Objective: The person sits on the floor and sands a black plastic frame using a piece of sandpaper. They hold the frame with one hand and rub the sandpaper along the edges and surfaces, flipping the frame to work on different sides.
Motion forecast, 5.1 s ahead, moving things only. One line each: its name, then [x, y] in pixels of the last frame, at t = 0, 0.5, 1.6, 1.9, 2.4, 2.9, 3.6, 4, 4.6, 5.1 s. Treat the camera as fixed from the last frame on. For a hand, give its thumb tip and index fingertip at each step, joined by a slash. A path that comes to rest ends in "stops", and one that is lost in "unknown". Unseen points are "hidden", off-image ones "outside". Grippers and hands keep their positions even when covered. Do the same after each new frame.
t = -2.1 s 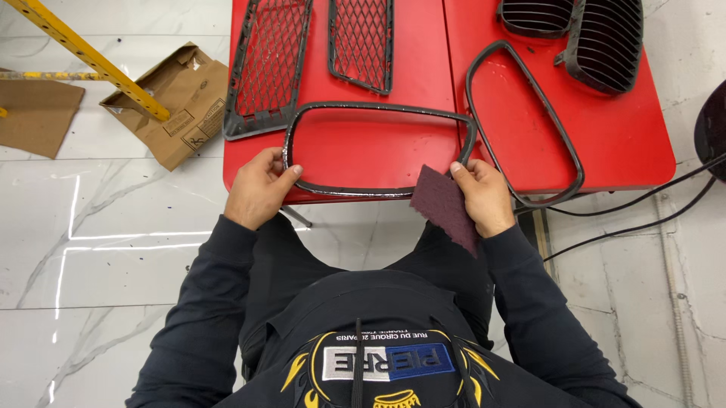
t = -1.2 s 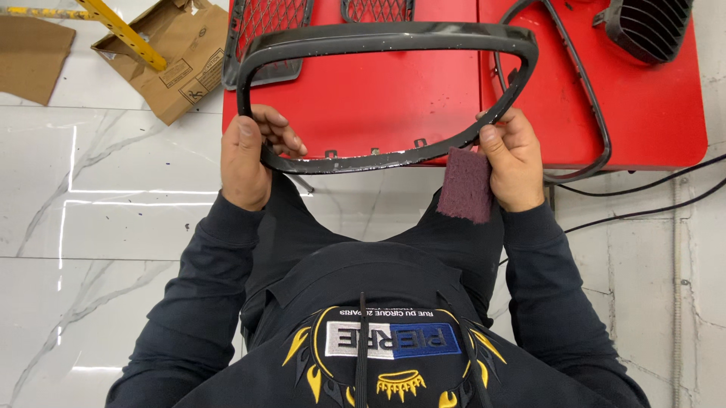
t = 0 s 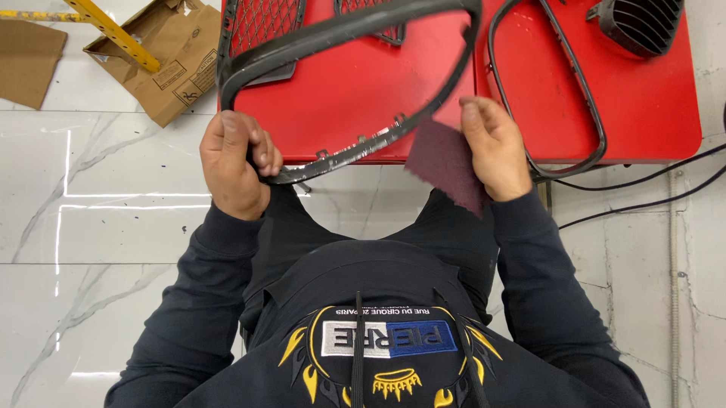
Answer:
maroon sanding pad: [445, 165] [488, 124] [393, 154] [390, 158] [412, 142] [419, 126] [418, 126] [383, 140] [420, 126] [370, 159]
left hand: [227, 114]/[255, 136] [270, 128]/[289, 153] [271, 132]/[301, 156] [271, 129]/[300, 153] [266, 131]/[298, 150] [261, 130]/[292, 151] [261, 132]/[292, 153] [256, 128]/[289, 147] stops
right hand: [472, 105]/[465, 98] [484, 135]/[501, 113] [374, 169]/[362, 154] [375, 162]/[365, 148] [385, 162]/[371, 151] [399, 147]/[388, 132] [383, 140]/[382, 122] [362, 157]/[354, 141] [386, 147]/[377, 132] [353, 162]/[345, 152]

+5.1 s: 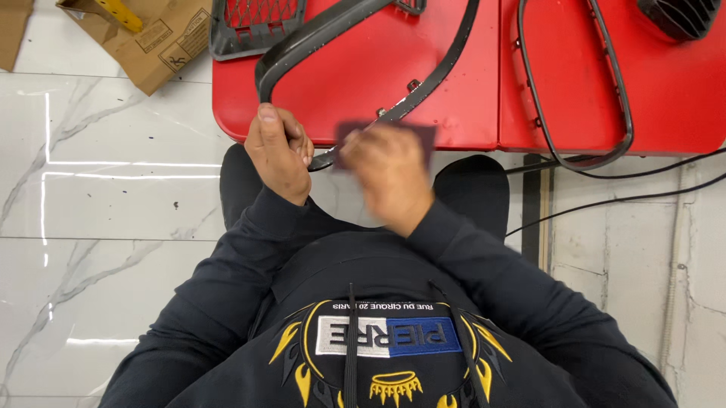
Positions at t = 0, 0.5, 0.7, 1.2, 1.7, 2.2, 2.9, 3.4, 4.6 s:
black plastic grille frame: [368, 68] [368, 68] [366, 67] [363, 68] [367, 69] [361, 72] [375, 50] stops
maroon sanding pad: [386, 147] [391, 144] [458, 101] [415, 129] [358, 154] [363, 143] [433, 111] [427, 112] [394, 118]
left hand: [261, 109]/[298, 130] [258, 110]/[296, 132] [261, 112]/[298, 135] [260, 110]/[298, 133] [258, 118]/[292, 142] [258, 115]/[292, 143] [310, 94]/[335, 123] [302, 57]/[313, 64] [300, 71]/[316, 98]
right hand: [367, 150]/[357, 138] [362, 156]/[356, 138] [415, 116]/[414, 95] [387, 136]/[380, 117] [338, 179]/[323, 163] [341, 171]/[330, 158] [397, 125]/[392, 108] [395, 120]/[381, 106] [385, 130]/[365, 111]

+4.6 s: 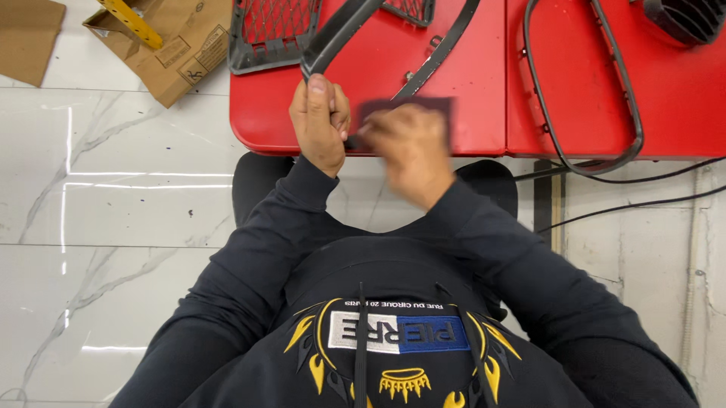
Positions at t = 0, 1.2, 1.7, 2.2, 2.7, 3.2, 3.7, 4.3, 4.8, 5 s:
black plastic grille frame: [388, 59] [385, 60] [389, 53] [386, 54] [387, 56] [382, 54] [385, 59] [446, 95] [383, 181] [376, 185]
maroon sanding pad: [406, 126] [395, 124] [422, 103] [445, 91] [415, 122] [405, 114] [561, 81] [516, 21] [386, 106] [384, 120]
left hand: [318, 82]/[332, 108] [304, 82]/[328, 107] [309, 81]/[332, 107] [309, 80]/[332, 107] [307, 76]/[331, 103] [306, 78]/[330, 105] [269, 103]/[303, 136] [283, 148]/[316, 116] [347, 192]/[359, 183] [307, 187]/[326, 144]
right hand: [398, 138]/[379, 120] [373, 143]/[363, 131] [395, 128]/[381, 118] [411, 111]/[399, 103] [389, 140]/[381, 130] [383, 126]/[373, 117] [605, 69]/[604, 47] [530, 11]/outside [391, 119]/[387, 96] [398, 123]/[389, 106]

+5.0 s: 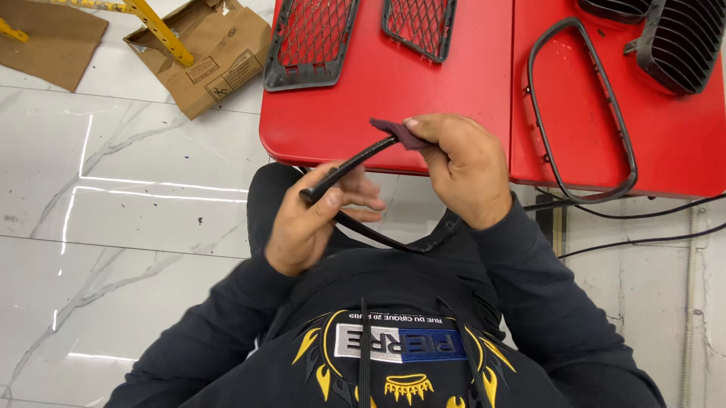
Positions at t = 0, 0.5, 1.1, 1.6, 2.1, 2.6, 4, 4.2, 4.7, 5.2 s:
black plastic grille frame: [391, 190] [399, 165] [415, 139] [412, 148] [414, 145] [413, 148] [416, 147] stops
maroon sanding pad: [402, 134] [374, 94] [542, 23] [447, 105] [420, 100] [435, 89] [457, 86] [469, 91] [497, 90] [466, 90]
left hand: [331, 186]/[348, 152] [286, 146]/[320, 143] [330, 154]/[339, 169] [328, 165]/[349, 169] [330, 164]/[348, 177] [329, 159]/[346, 174] [330, 154]/[345, 171] stops
right hand: [413, 137]/[408, 122] [381, 90]/[381, 84] [553, 18]/[555, 39] [415, 107]/[409, 89] [392, 112]/[374, 106] [403, 115]/[389, 94] [422, 112]/[408, 88] [430, 107]/[433, 80] [453, 107]/[456, 77] [410, 120]/[434, 80]

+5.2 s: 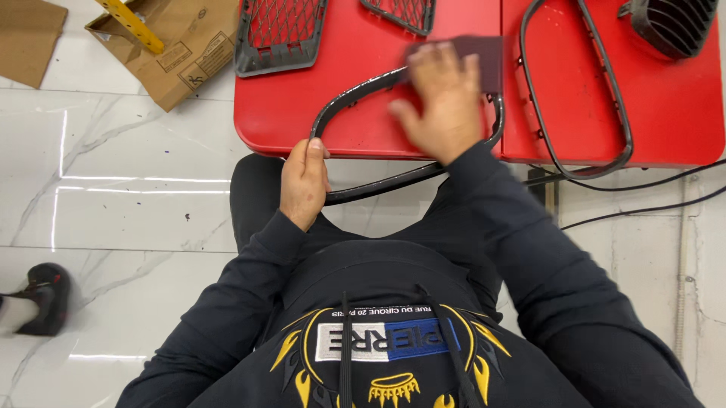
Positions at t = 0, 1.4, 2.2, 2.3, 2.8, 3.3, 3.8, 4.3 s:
maroon sanding pad: [455, 66] [473, 68] [409, 76] [361, 84] [415, 79] [433, 76] [425, 78] [468, 75]
right hand: [397, 102]/[420, 57] [415, 104]/[422, 62] [376, 122]/[375, 77] [340, 133]/[329, 95] [377, 114]/[381, 72] [375, 123]/[398, 66] [365, 126]/[389, 67] [412, 98]/[431, 60]

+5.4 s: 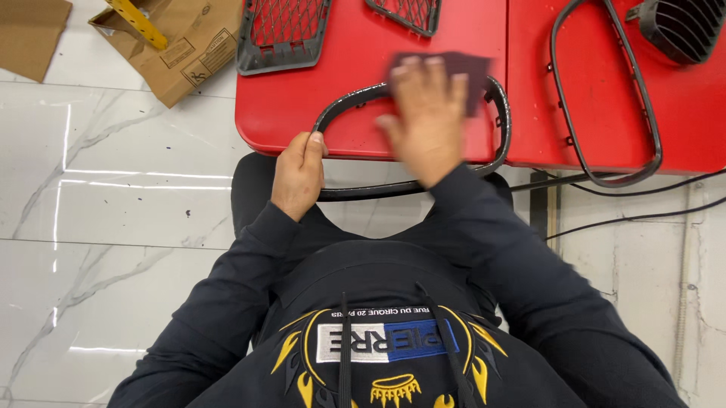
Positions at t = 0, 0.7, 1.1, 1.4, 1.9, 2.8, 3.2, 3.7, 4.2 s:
maroon sanding pad: [440, 82] [381, 87] [422, 80] [429, 59] [462, 39] [493, 72] [441, 79] [379, 83] [383, 82]
right hand: [386, 116]/[406, 71] [355, 131]/[349, 91] [400, 106]/[394, 76] [446, 62]/[441, 43] [474, 45]/[479, 33] [480, 66]/[489, 47] [424, 91]/[405, 72] [364, 117]/[342, 93] [367, 120]/[342, 90]

